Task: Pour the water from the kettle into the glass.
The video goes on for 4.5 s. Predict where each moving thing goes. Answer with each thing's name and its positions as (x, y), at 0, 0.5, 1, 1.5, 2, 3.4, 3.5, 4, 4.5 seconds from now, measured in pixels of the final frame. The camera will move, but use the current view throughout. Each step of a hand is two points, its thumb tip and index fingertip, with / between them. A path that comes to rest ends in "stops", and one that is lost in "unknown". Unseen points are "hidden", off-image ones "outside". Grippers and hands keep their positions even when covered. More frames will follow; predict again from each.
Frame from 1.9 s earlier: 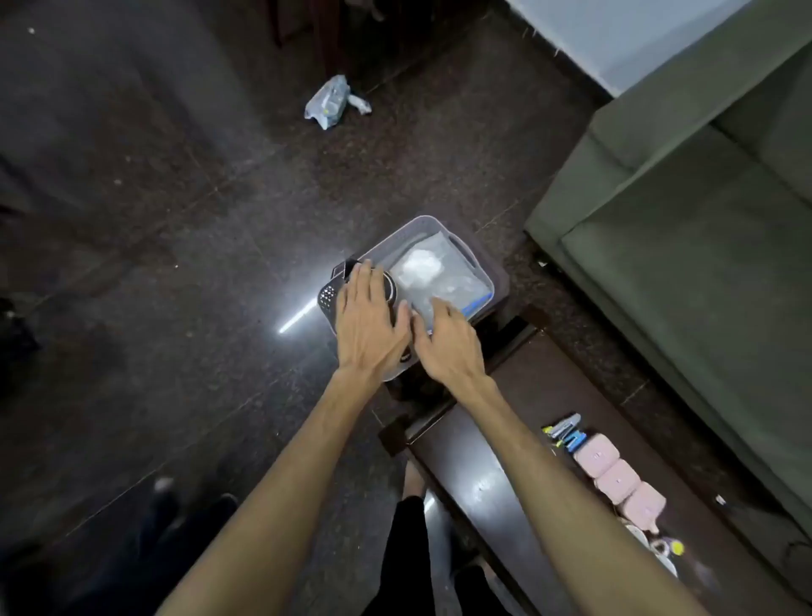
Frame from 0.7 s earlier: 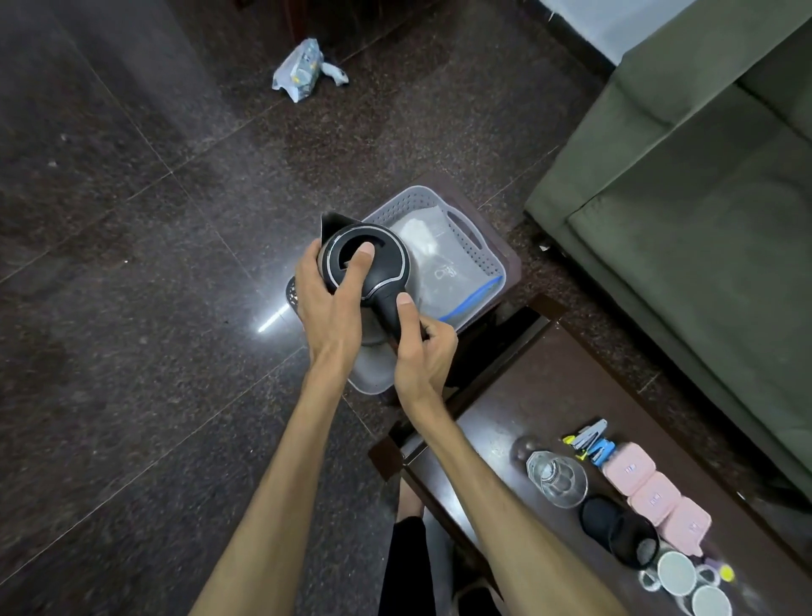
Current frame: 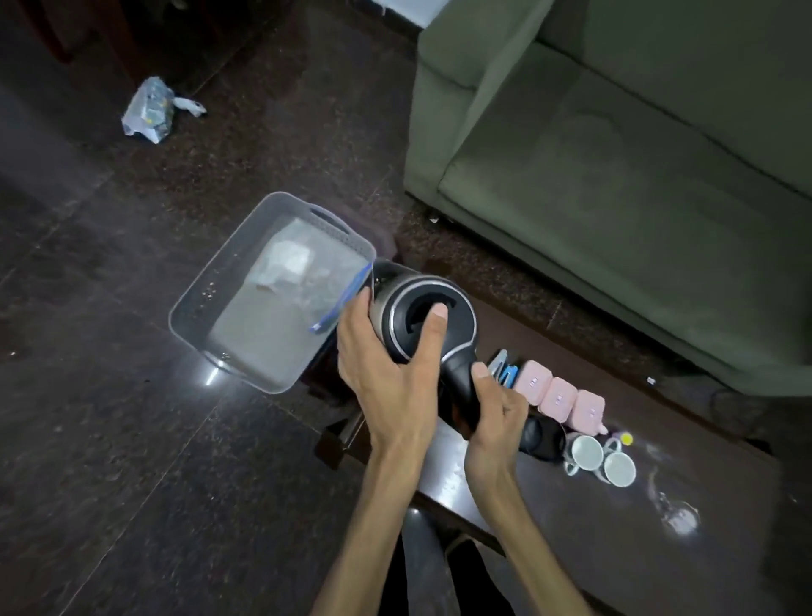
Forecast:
steel kettle with black lid: (428, 328) (544, 442) (536, 482) (516, 485) (522, 489) (531, 498) (531, 498) (530, 497) (520, 481)
left hand: (437, 311)/(373, 287) (557, 421)/(500, 395) (547, 443)/(505, 437) (517, 425)/(493, 444) (515, 426)/(513, 447) (511, 423)/(517, 451) (511, 423)/(518, 451) (514, 427)/(518, 452) (523, 447)/(495, 447)
right hand: (475, 366)/(494, 417) (574, 472)/(586, 533) (565, 492)/(561, 544) (542, 459)/(529, 502) (538, 449)/(527, 495) (539, 445)/(528, 489) (540, 444)/(528, 490) (546, 455)/(533, 499) (551, 479)/(549, 531)

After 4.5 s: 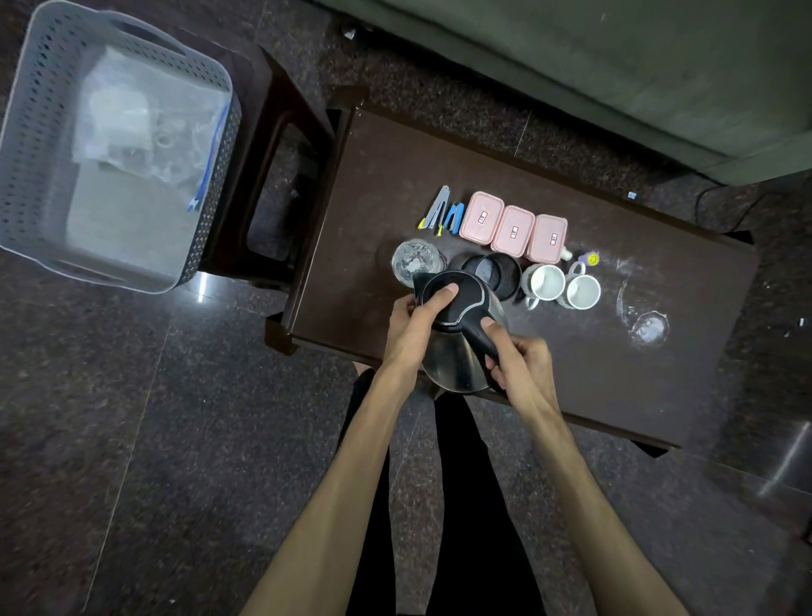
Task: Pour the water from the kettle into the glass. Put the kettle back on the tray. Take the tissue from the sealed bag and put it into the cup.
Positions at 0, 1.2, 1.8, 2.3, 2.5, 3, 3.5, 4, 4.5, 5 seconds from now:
steel kettle with black lid: (457, 328) (194, 209) (58, 196) (83, 210) (82, 210) (82, 207) (90, 205) stops
clear zip bag with blue seal: (152, 127) (152, 127) (152, 127) (152, 127) (152, 127) (138, 131) (69, 114) (40, 42) (318, 79) (581, 209)
folded white tissue: (119, 119) (119, 119) (119, 119) (119, 119) (119, 119) (119, 119) (64, 109) (49, 48) hidden hidden
left hand: (455, 290)/(431, 297) (56, 177)/(62, 202) outside outside outside outside outside (45, 117)/(16, 73) (316, 114)/(314, 111) (625, 177)/(615, 188)
right hand: (484, 319)/(489, 370) (140, 179)/(219, 241) outside/(74, 222) (30, 188)/(114, 229) (50, 167)/(109, 217) (170, 139)/(196, 91) (123, 114)/(119, 116) (46, 12)/(42, 17) (319, 35)/(321, 50) (621, 168)/(601, 177)

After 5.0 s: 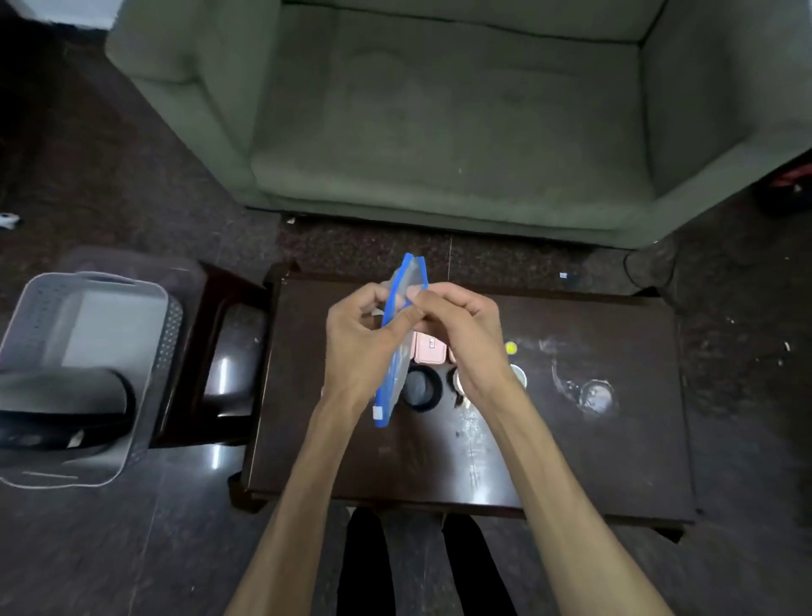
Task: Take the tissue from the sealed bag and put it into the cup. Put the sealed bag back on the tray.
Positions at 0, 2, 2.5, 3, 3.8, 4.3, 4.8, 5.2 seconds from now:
clear zip bag with blue seal: (400, 333) (501, 344) (435, 323) (371, 320) (340, 320) (249, 281) (216, 320) (173, 305)
folded white tissue: hidden hidden (488, 342) (433, 383) (416, 387) stops
left hand: (418, 305)/(411, 314) (476, 362)/(488, 357) (396, 313)/(404, 303) (340, 312)/(339, 300) (317, 318)/(320, 306) (257, 316)/(258, 277) (151, 309)/(166, 321) (96, 316)/(128, 319)
right hand: (413, 299)/(406, 307) (472, 357)/(478, 373) (495, 354)/(492, 345) (441, 387)/(435, 379) (388, 327)/(380, 326) (274, 296)/(268, 287) (275, 291)/(250, 295) (238, 308)/(249, 336)

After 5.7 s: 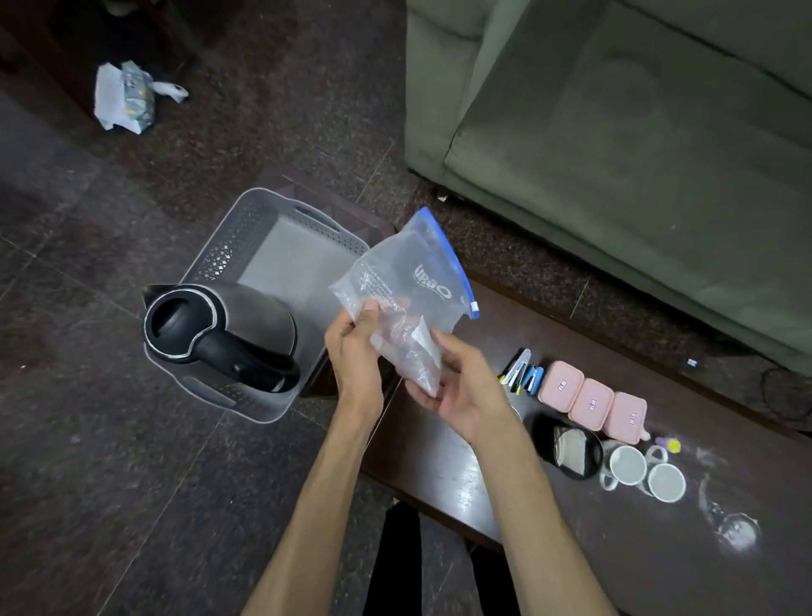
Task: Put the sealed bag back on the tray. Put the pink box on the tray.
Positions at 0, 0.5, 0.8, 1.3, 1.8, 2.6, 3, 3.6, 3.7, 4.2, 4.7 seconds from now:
clear zip bag with blue seal: (409, 295) (308, 256) (300, 230) (301, 249) (294, 252) (274, 257) stops
pink lidded box: (560, 386) (560, 386) (560, 386) (560, 386) (560, 386) (560, 386) (566, 389) (559, 350) (529, 325) (329, 260) (319, 275)
pink lidded box: (591, 404) (591, 404) (591, 404) (591, 404) (591, 404) (591, 403) (591, 402) (591, 359) (562, 330) (355, 248) (322, 252)
left hand: (375, 304)/(395, 306) (291, 291)/(245, 278) (309, 268)/(261, 232) (307, 268)/(299, 240) (322, 275)/(302, 247) (549, 391)/(557, 383) (549, 404)/(574, 356) (559, 382)/(556, 324) (532, 353)/(523, 305) (348, 284)/(310, 251) (330, 289)/(301, 278)
right hand: (425, 337)/(418, 346) (352, 274)/(344, 261) (326, 255)/(326, 253) (325, 276)/(329, 272) (347, 284)/(342, 281) (613, 382)/(603, 378) (597, 426)/(608, 382) (597, 396)/(599, 337) (568, 361)/(566, 304) (369, 266)/(345, 219) (330, 269)/(306, 248)

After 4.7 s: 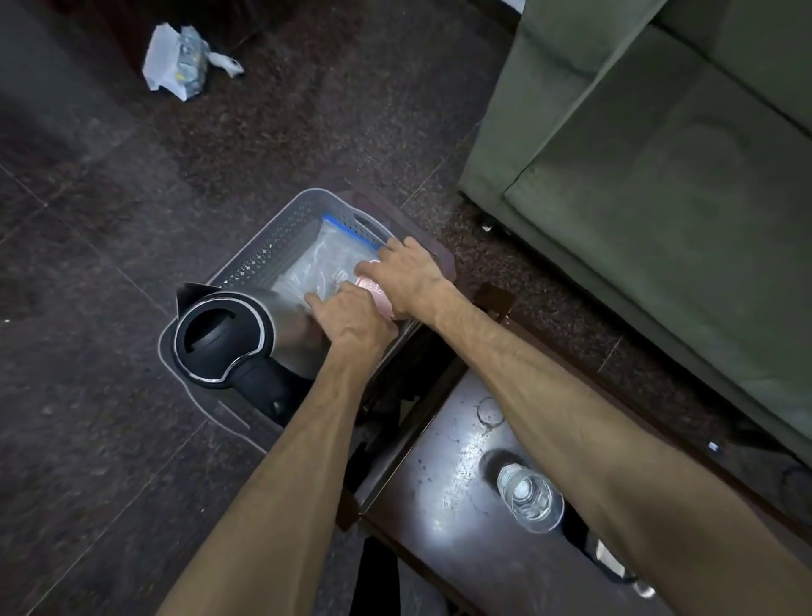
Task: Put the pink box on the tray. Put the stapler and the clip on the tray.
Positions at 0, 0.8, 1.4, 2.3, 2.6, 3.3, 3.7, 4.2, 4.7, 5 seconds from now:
pink lidded box: (372, 298) (363, 324) stops
pink lidded box: (673, 521) (673, 521) (682, 520) (641, 455) (575, 357) (334, 241) (336, 250) (344, 256) stops
left hand: (381, 317)/(349, 297) (470, 339)/(451, 320) (673, 509)/(663, 479) (620, 452)/(615, 432) (559, 386)/(573, 358) (331, 257)/(316, 249) (334, 258)/(341, 256) (438, 314)/(443, 306) (571, 451)/(561, 432) (568, 448)/(555, 429)
right hand: (384, 295)/(362, 266) (484, 325)/(478, 319) (713, 527)/(714, 510) (646, 462)/(679, 452) (573, 377)/(598, 338) (339, 248)/(344, 219) (353, 254)/(350, 250) (460, 317)/(459, 312) (611, 463)/(607, 457) (579, 449)/(583, 446)

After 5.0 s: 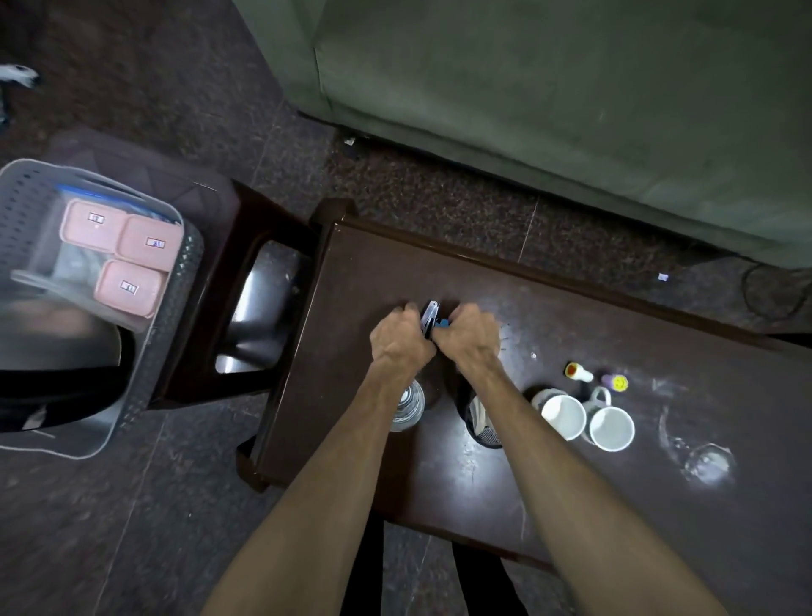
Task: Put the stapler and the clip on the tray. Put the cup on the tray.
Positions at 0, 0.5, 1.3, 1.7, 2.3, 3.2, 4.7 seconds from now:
grey stapler with yellow tips: (429, 319) (419, 314) (77, 235) (134, 272) (139, 276) stops
blue clip: (443, 325) (444, 329) (115, 209) (152, 242) (158, 247) stops
white mug: (561, 415) (561, 415) (561, 415) (561, 415) (561, 415) (564, 418) (217, 229)
white mug: (610, 428) (610, 428) (610, 428) (610, 428) (610, 428) (607, 424) (309, 215)
left hand: (429, 335)/(416, 320) (419, 329)/(404, 315) (57, 227)/(54, 249) (118, 265)/(110, 286) (157, 267)/(156, 270) (550, 438)/(569, 390) (236, 211)/(186, 240)
right hand: (433, 331)/(445, 326) (433, 334)/(441, 322) (78, 229)/(81, 200) (134, 261)/(131, 229) (167, 248)/(171, 248) (613, 445)/(636, 415) (251, 236)/(303, 195)

